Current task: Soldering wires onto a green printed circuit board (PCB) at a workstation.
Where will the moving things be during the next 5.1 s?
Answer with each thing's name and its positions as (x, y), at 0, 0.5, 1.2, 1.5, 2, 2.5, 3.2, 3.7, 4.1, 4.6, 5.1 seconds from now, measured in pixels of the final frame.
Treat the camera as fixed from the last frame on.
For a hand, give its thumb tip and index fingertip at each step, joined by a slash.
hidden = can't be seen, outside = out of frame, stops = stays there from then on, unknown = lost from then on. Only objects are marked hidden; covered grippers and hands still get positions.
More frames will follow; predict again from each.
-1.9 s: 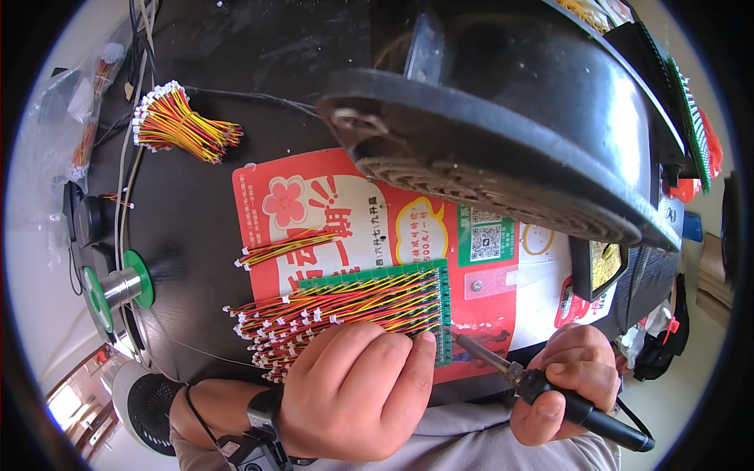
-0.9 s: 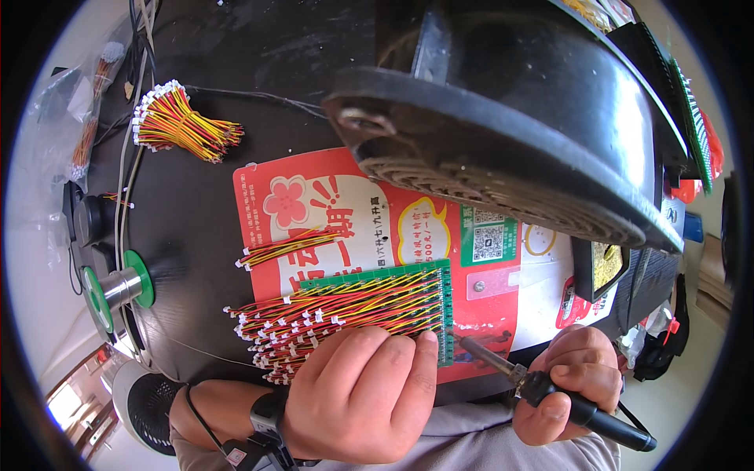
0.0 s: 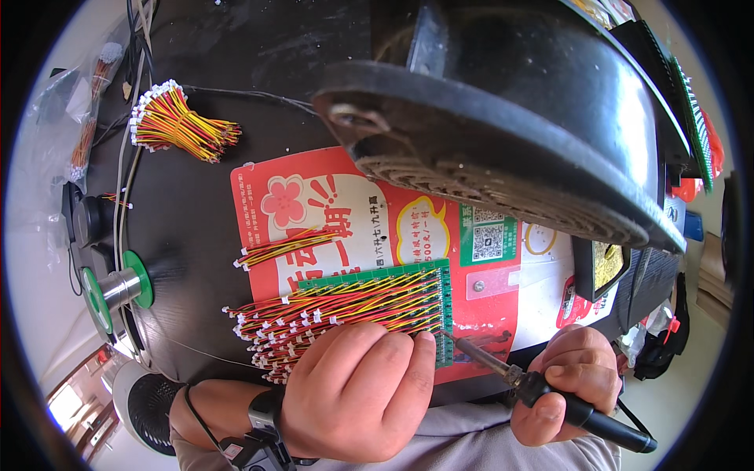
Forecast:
red-yellow wire with white connector: hidden hidden hidden hidden hidden hidden hidden (291, 237) (286, 232) (287, 361) (440, 421)
left hand: (411, 353)/(430, 338) (408, 358)/(431, 338) (402, 360)/(426, 338) (397, 360)/(420, 340) (397, 363)/(421, 340) (409, 356)/(431, 337) (241, 260)/(250, 237) (240, 265)/(239, 246) (247, 267)/(244, 241) (301, 328)/(295, 319) (395, 391)/(434, 398)
right hand: (537, 406)/(558, 372) (540, 410)/(559, 373) (539, 408)/(558, 372) (540, 407)/(559, 375) (546, 422)/(564, 381) (560, 417)/(572, 377) (550, 411)/(566, 372) (537, 409)/(564, 375) (539, 406)/(563, 375) (540, 407)/(564, 374) (541, 416)/(562, 379)

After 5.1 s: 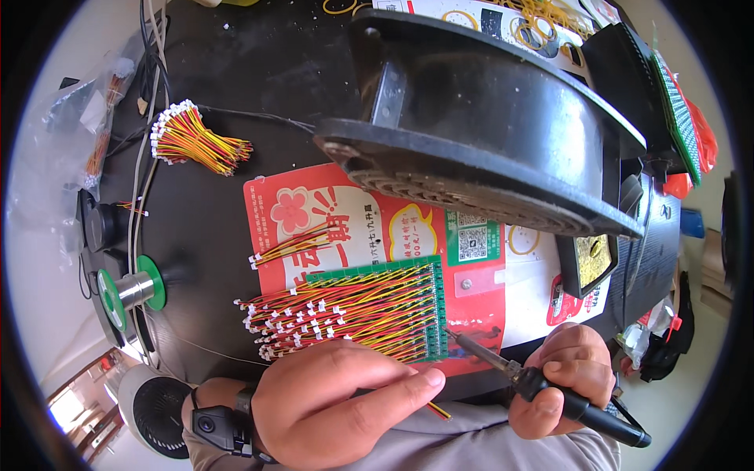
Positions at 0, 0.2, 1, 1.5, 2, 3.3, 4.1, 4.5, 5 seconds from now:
red-yellow wire with white connector: (434, 406) (438, 385) hidden hidden hidden hidden hidden hidden hidden
left hand: (392, 379)/(427, 382) (407, 367)/(440, 363) (404, 356)/(420, 332) (408, 351)/(415, 341) (409, 353)/(416, 340) (403, 354)/(421, 336) (410, 349)/(430, 334) (410, 351)/(428, 335) (401, 353)/(422, 337)

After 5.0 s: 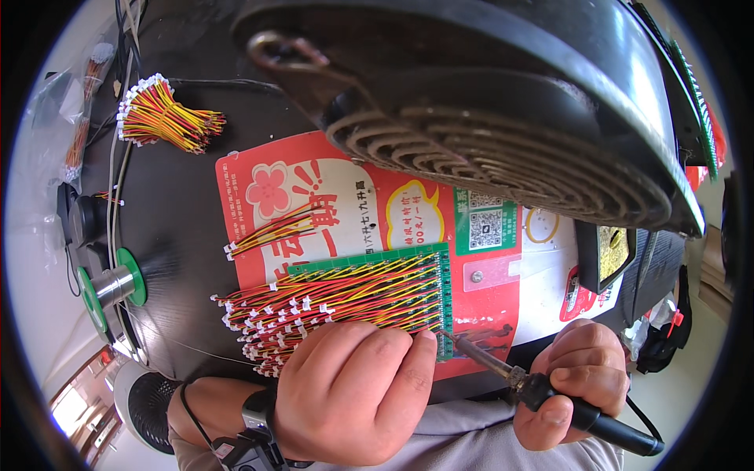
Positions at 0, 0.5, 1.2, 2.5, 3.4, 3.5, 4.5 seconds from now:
black-handled soldering iron: (537, 392) (538, 393) (684, 346) (543, 419) (557, 394) (556, 395) (546, 397)
red-yellow wire with white connector: hidden hidden hidden (262, 229) (436, 406) (438, 405) (446, 355)
left hand: (397, 352)/(421, 337) (403, 353)/(428, 337) (403, 349)/(420, 334) (206, 265)/(215, 239) (388, 385)/(423, 386) (391, 386)/(426, 386) (414, 371)/(432, 348)
right hand: (541, 408)/(560, 378) (542, 410)/(562, 378) (656, 428)/(696, 369) (513, 439)/(558, 440) (553, 430)/(576, 379) (553, 430)/(575, 380) (549, 420)/(569, 384)

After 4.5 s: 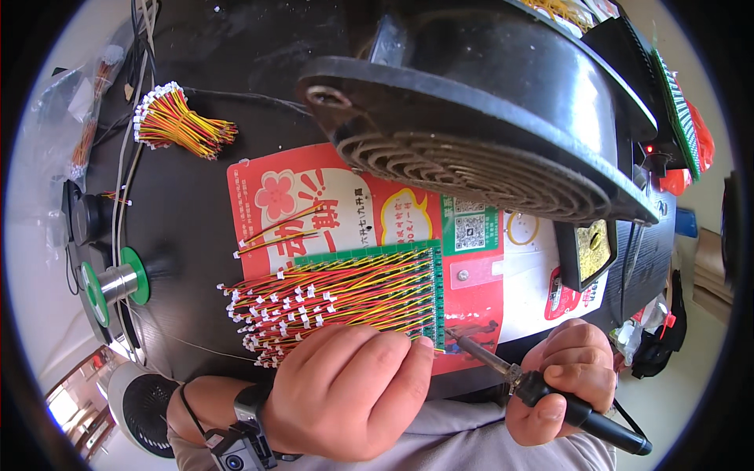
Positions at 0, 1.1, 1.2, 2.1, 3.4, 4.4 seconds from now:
left hand: (407, 365)/(423, 342) (394, 348)/(411, 335) (394, 348)/(411, 334) (405, 355)/(427, 343) (401, 354)/(422, 338) unknown
right hand: (537, 408)/(555, 375) (515, 403)/(540, 368) (516, 402)/(541, 367) (529, 402)/(549, 374) (527, 401)/(548, 374) (534, 405)/(551, 378)

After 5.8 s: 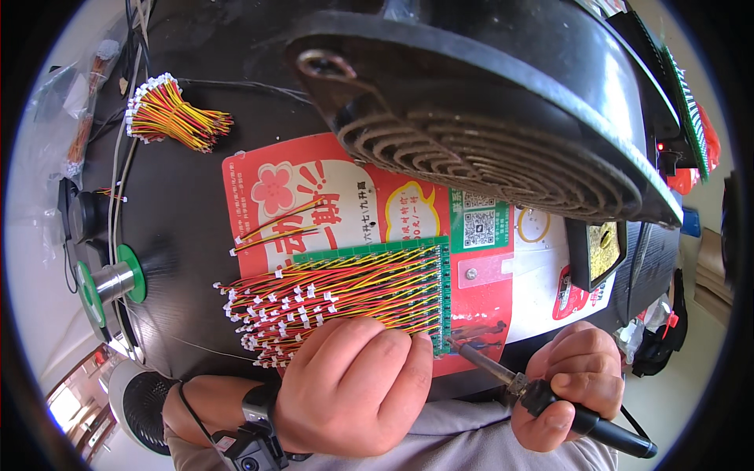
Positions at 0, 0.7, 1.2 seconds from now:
left hand: (406, 363)/(414, 344) (228, 248)/(234, 223) (234, 250)/(245, 223)

